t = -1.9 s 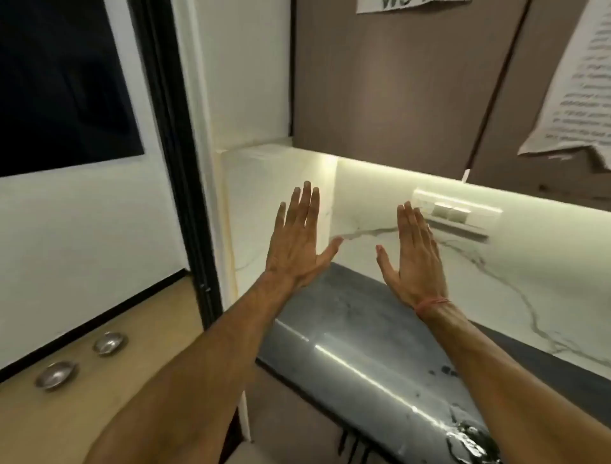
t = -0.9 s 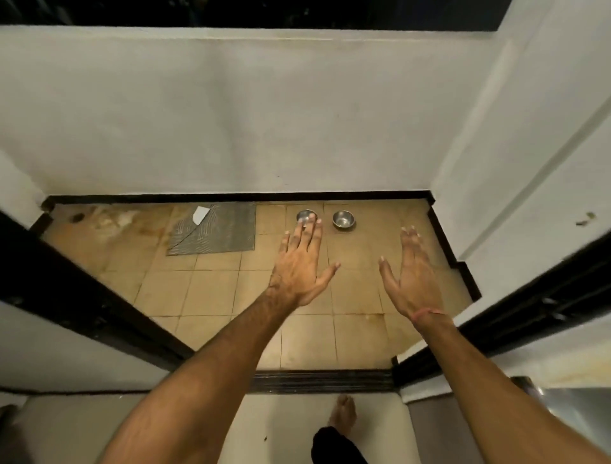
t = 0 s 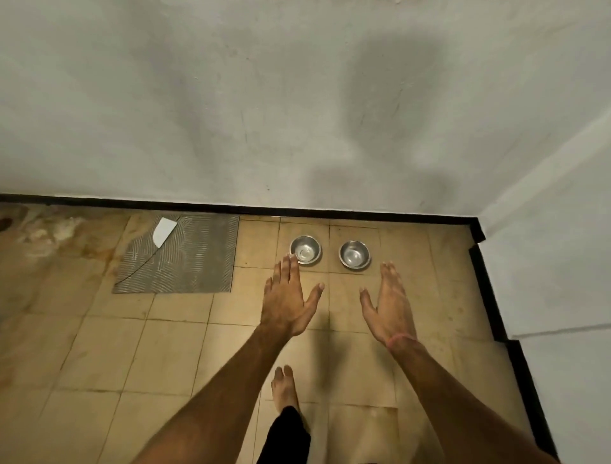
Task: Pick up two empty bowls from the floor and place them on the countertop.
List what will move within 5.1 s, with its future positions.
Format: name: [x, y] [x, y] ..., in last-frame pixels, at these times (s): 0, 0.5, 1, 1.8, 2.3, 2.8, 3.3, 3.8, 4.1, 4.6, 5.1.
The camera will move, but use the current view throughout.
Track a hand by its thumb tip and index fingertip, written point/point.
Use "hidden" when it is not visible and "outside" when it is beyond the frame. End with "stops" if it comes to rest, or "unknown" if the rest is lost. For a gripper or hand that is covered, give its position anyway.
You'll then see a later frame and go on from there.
stainless steel bowl: [305, 250] [305, 250] [305, 249] [307, 250] [313, 220] [323, 214] [335, 306] outside hidden hidden hidden
stainless steel bowl: [354, 255] [354, 255] [354, 253] [355, 253] [375, 230] [423, 231] [504, 395] outside hidden hidden hidden
left hand: [320, 281]/[292, 254] [314, 253]/[296, 244] [302, 254]/[291, 255] [304, 264]/[301, 260] [308, 237]/[304, 233] [309, 237]/[303, 229] [307, 340]/[293, 317] outside outside unknown
right hand: [363, 287]/[386, 261] [348, 263]/[360, 250] [348, 260]/[358, 254] [357, 265]/[364, 263] [379, 246]/[390, 240] [422, 259]/[452, 256] [499, 446]/[535, 420] outside unknown

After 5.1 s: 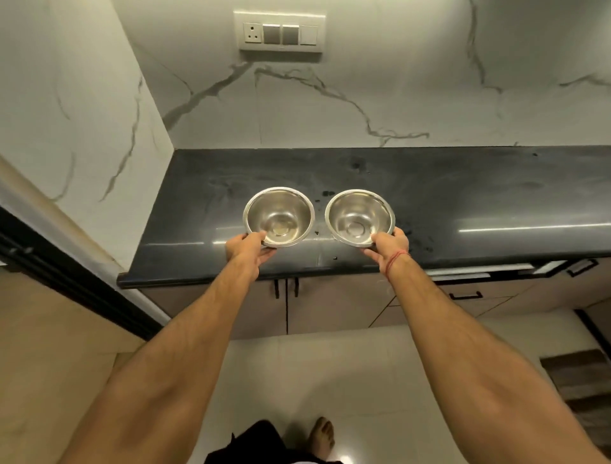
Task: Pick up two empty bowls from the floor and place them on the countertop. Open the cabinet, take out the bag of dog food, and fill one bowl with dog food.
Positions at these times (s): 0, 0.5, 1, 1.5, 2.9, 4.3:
stainless steel bowl: [279, 216] [287, 201] [287, 210] [286, 210] [280, 207] [280, 207]
stainless steel bowl: [360, 217] [356, 199] [351, 203] [352, 202] [375, 191] hidden
left hand: [267, 239]/[261, 236] [279, 221]/[272, 218] [280, 226]/[271, 227] [278, 222]/[270, 229] [275, 56]/outside outside
right hand: [373, 244]/[378, 227] [367, 227]/[372, 214] [361, 230]/[367, 219] [365, 221]/[369, 219] [323, 44]/outside outside

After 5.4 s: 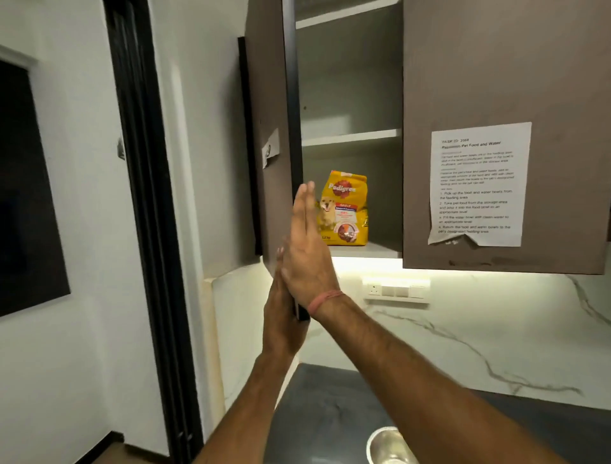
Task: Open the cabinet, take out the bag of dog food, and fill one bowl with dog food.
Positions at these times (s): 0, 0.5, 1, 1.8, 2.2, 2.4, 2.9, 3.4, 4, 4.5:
brown cabinet door labeled WS 19: [272, 139] [242, 144] [181, 149] [208, 174] stops
yellow Pedigree dog food bag: [344, 209] [344, 209] [344, 209] [344, 209] [344, 209] [344, 209] [343, 207] [343, 208] [331, 207] [315, 235]
left hand: [318, 296]/[299, 265] [264, 315]/[240, 283] [182, 314]/[145, 288] [271, 335]/[250, 318] [318, 258]/[296, 239] [326, 237]/[303, 224] [342, 233]/[325, 224] [336, 236]/[325, 229] [326, 236]/[315, 227] [310, 265]/[296, 254]
right hand: [294, 244]/[302, 184] [234, 249]/[243, 188] [128, 255]/[136, 196] [208, 244]/[223, 207] [319, 230]/[330, 206] [338, 231]/[350, 206] [337, 233]/[356, 217] [340, 236]/[355, 224] [332, 236]/[345, 221] [318, 263]/[337, 243]

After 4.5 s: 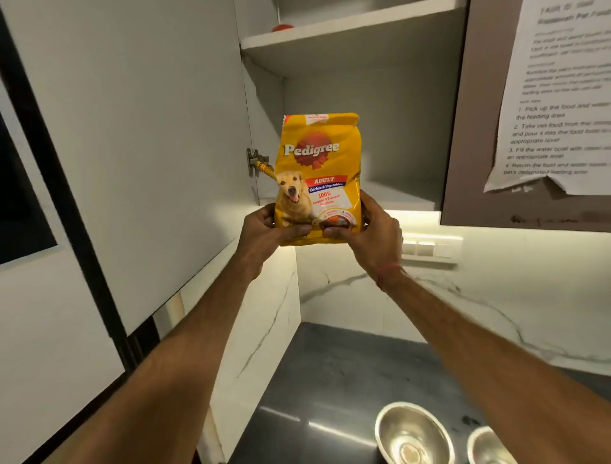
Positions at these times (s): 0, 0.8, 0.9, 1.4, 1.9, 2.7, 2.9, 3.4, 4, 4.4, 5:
yellow Pedigree dog food bag: [319, 179] [335, 373] [337, 386] [341, 417] [335, 431] [321, 444] [325, 443] [332, 440] [337, 445] [337, 445] [333, 435]
left hand: [310, 223]/[291, 206] [321, 412]/[310, 384] [323, 423]/[311, 396] [323, 449]/[316, 427] outside/[312, 441] [347, 422]/[349, 436] [352, 452]/[353, 457] outside/[331, 454] outside/[327, 442] [331, 451]/[335, 444] [337, 448]/[345, 441]
right hand: [322, 220]/[350, 191] [334, 412]/[362, 375] [336, 424]/[365, 388] [350, 448]/[374, 410] [350, 460]/[369, 420] [345, 411]/[353, 419] [358, 425]/[359, 425] [371, 422]/[371, 405] [365, 408]/[366, 405] [366, 405]/[362, 413] outside

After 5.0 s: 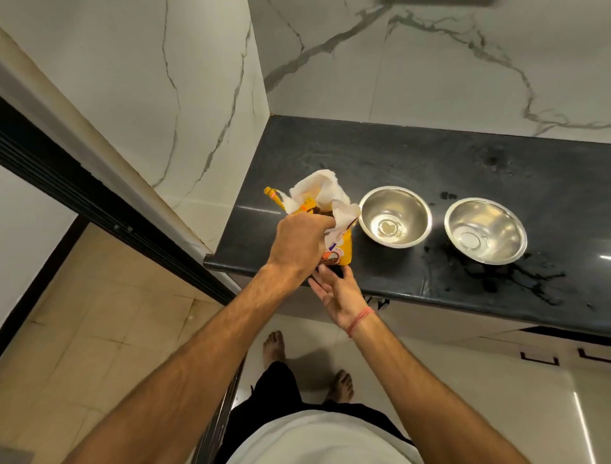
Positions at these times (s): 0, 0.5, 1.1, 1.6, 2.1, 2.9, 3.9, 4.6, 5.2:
yellow Pedigree dog food bag: [320, 219] [346, 194] [476, 174] [488, 180] [473, 184] [473, 189] [469, 188] [462, 185] [460, 189]
left hand: [324, 229]/[332, 223] [374, 206]/[385, 202] [469, 173]/[479, 158] [480, 180]/[480, 161] [461, 186]/[461, 169] [463, 193]/[460, 173] [457, 193]/[449, 173] [450, 187]/[444, 169] [446, 191]/[435, 174]
right hand: [318, 272]/[328, 260] [334, 245]/[330, 240] [476, 204]/[470, 195] [487, 203]/[492, 195] [479, 196]/[490, 189] [483, 197]/[488, 194] [485, 192]/[490, 188] [480, 192]/[486, 186] [481, 197]/[486, 192]

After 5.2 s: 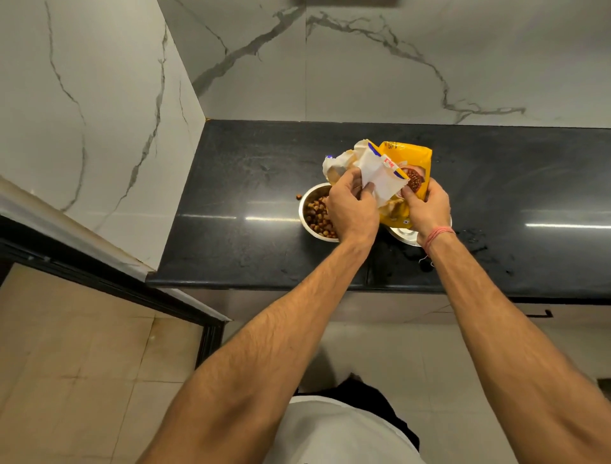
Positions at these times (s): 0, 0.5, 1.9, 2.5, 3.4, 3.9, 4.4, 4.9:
yellow Pedigree dog food bag: [384, 181] [391, 175] [387, 166] [379, 165] [382, 164] [379, 165] [369, 157] [370, 153]
left hand: [369, 185]/[358, 170] [378, 180]/[364, 163] [381, 176]/[363, 162] [371, 177]/[352, 165] [378, 175]/[358, 163] [380, 178]/[366, 165] [367, 173]/[351, 160] [364, 169]/[347, 157]
right hand: [405, 186]/[410, 181] [408, 179]/[409, 174] [405, 167]/[404, 159] [395, 165]/[397, 155] [401, 162]/[401, 152] [396, 167]/[393, 154] [385, 157]/[385, 147] [385, 153]/[385, 144]

